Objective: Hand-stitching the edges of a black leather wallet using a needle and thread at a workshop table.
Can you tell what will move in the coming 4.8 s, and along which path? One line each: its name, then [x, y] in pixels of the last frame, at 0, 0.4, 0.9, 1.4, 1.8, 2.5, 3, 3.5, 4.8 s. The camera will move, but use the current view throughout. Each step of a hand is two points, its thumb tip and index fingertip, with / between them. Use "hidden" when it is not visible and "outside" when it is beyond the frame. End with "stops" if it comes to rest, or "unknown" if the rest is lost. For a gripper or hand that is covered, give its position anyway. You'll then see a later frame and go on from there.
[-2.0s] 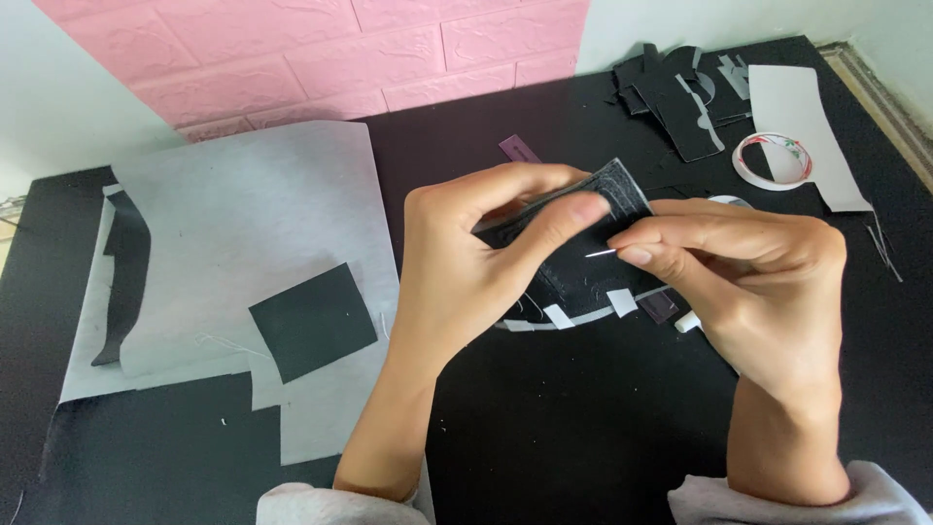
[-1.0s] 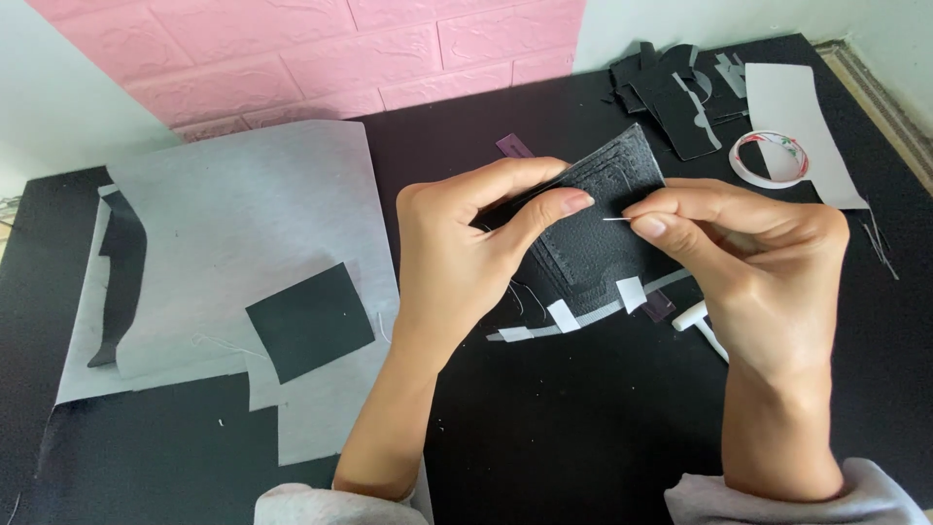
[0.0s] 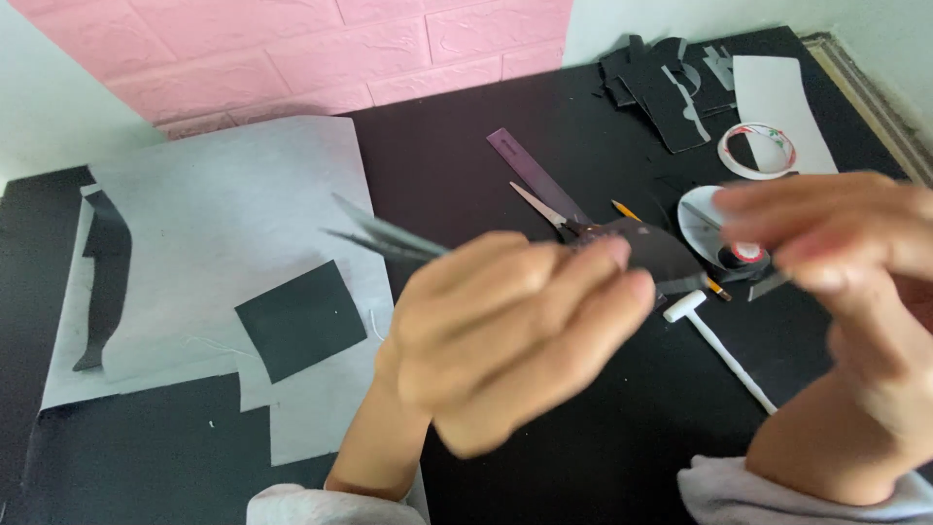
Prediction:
black leather wallet: [620, 248] [523, 338] [509, 359] [512, 371] [511, 375] [520, 377] [532, 370] [615, 410] [598, 429]
left hand: [638, 276]/[638, 274] [671, 411]/[661, 413] [641, 379]/[655, 403] [729, 453]/[694, 401] [743, 461]/[695, 405] [705, 419]/[683, 400] [657, 371]/[663, 393] [642, 351]/[670, 353] [668, 377]/[662, 344]
right hand: [827, 257]/[791, 272] [810, 423]/[785, 385] [804, 496]/[782, 452] [824, 503]/[793, 451] [819, 515]/[796, 451] [824, 470]/[790, 404] [817, 465]/[789, 398] [783, 340]/[721, 334] [713, 317]/[692, 327]

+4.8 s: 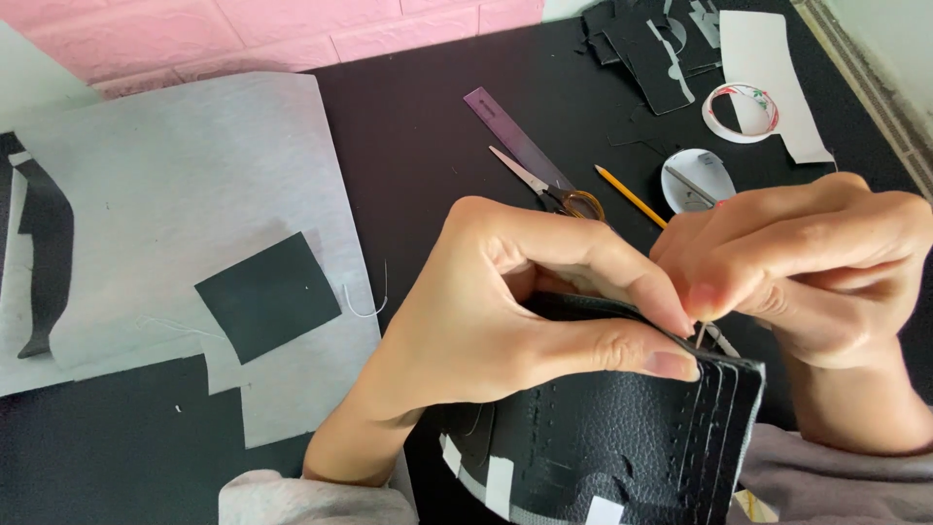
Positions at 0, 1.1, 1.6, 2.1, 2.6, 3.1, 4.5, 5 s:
black leather wallet: [605, 423] [601, 412] [601, 421] [617, 398] [628, 404] [622, 384] [549, 212] [514, 182]
sewing needle with thread: [701, 335] [696, 306] [696, 322] [702, 304] [708, 286] [685, 290] hidden hidden
left hand: [686, 364]/[677, 325] [678, 341]/[666, 304] [680, 355]/[679, 312] [674, 317]/[675, 272] [670, 299]/[683, 279] [670, 281]/[673, 276] [550, 123]/[557, 127] [490, 93]/[506, 97]
right hand: [725, 291]/[700, 302] [725, 283]/[692, 281] [741, 289]/[705, 296] [727, 250]/[712, 248] [733, 256]/[721, 260] [727, 249]/[725, 223] [895, 286]/[913, 270] unknown

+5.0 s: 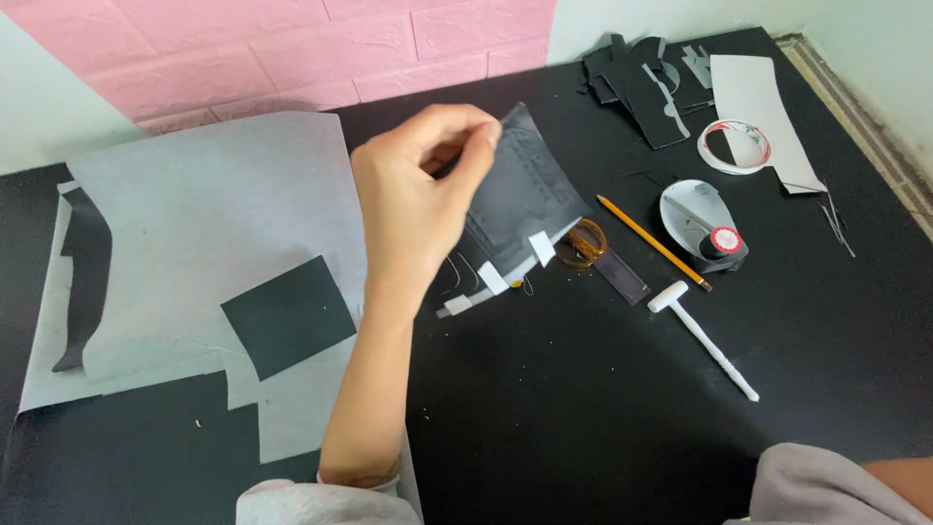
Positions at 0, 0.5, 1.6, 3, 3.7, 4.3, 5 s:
black leather wallet: [507, 207] [582, 288] [584, 302] [611, 345] [618, 373] [624, 343] [613, 274]
sewing needle with thread: hidden hidden [615, 283] [664, 266] [673, 301] [662, 277] hidden
left hand: [486, 133]/[500, 136] [584, 215]/[589, 207] [596, 239]/[585, 211] [616, 309]/[613, 248] [627, 328]/[622, 279] [618, 303]/[619, 271] [673, 325]/[688, 290]

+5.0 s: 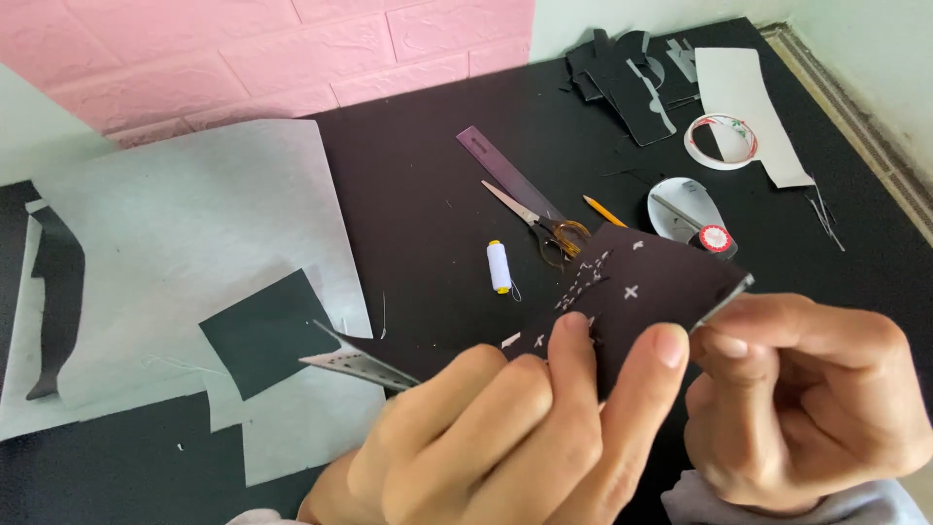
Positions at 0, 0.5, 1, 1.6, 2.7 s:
black leather wallet: [590, 306] [594, 331] [594, 333] [598, 304] [600, 292]
left hand: [655, 362]/[669, 326] [656, 372]/[684, 375] [655, 374]/[686, 380] [663, 355]/[666, 343] [637, 349]/[657, 323]
right hand: [743, 318]/[739, 316] [767, 340]/[750, 365] [730, 339]/[753, 371] [719, 349]/[720, 310] [707, 348]/[717, 353]

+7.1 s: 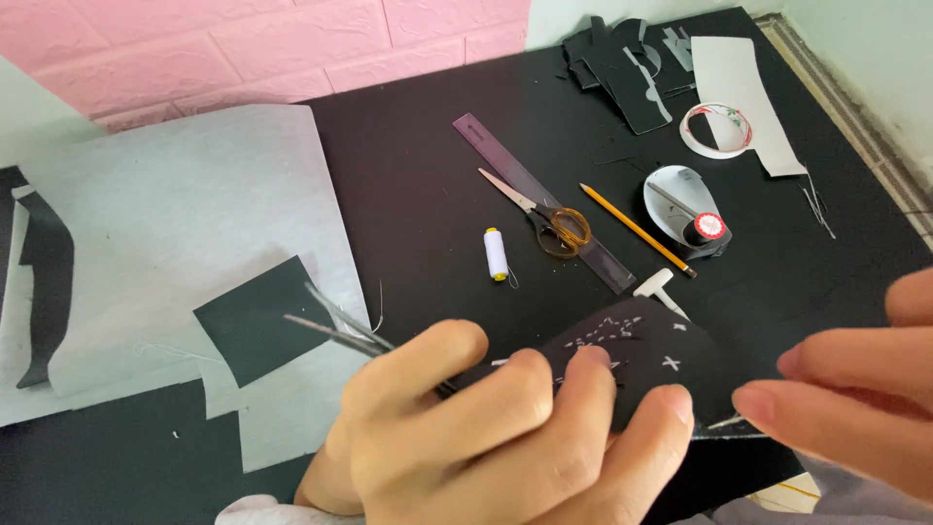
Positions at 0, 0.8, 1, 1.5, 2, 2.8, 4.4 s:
black leather wallet: [612, 357] [611, 436] [607, 436] [592, 442] [585, 416] [580, 314] [560, 302]
sewing needle with thread: [725, 423] [666, 347] [661, 350] [662, 352] [649, 306] hidden hidden
left hand: [634, 408]/[666, 395] [637, 350]/[620, 358] [636, 354]/[619, 355] [635, 355]/[616, 362] [626, 326]/[607, 334] [595, 226]/[591, 246] [565, 216]/[559, 222]
right hand: [792, 421]/[743, 383] [691, 306]/[664, 328] [687, 308]/[665, 331] [688, 317]/[665, 326] [662, 278]/[643, 275] [613, 209]/[607, 220] [836, 240]/[765, 289]

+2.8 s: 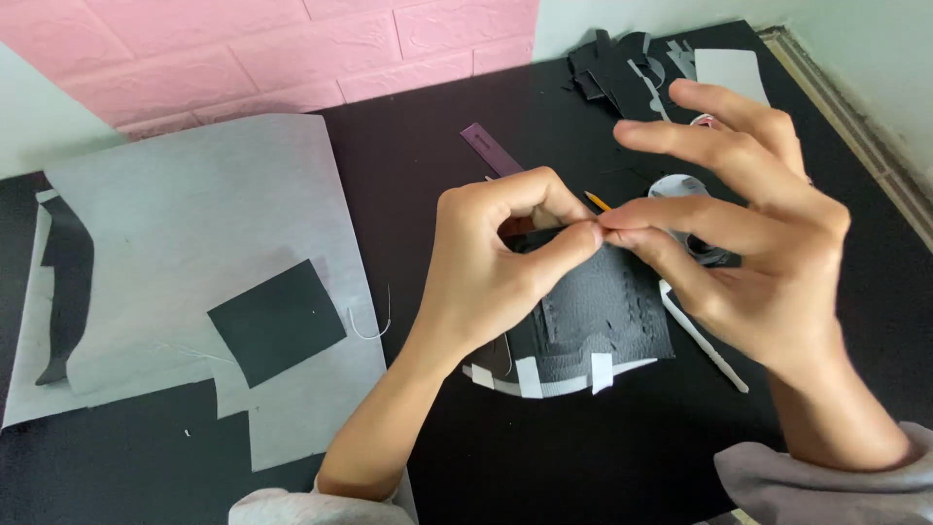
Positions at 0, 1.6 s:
black leather wallet: [583, 309] [564, 295]
left hand: [597, 226]/[594, 246] [568, 214]/[562, 220]
right hand: [614, 211]/[609, 221] [826, 241]/[760, 288]

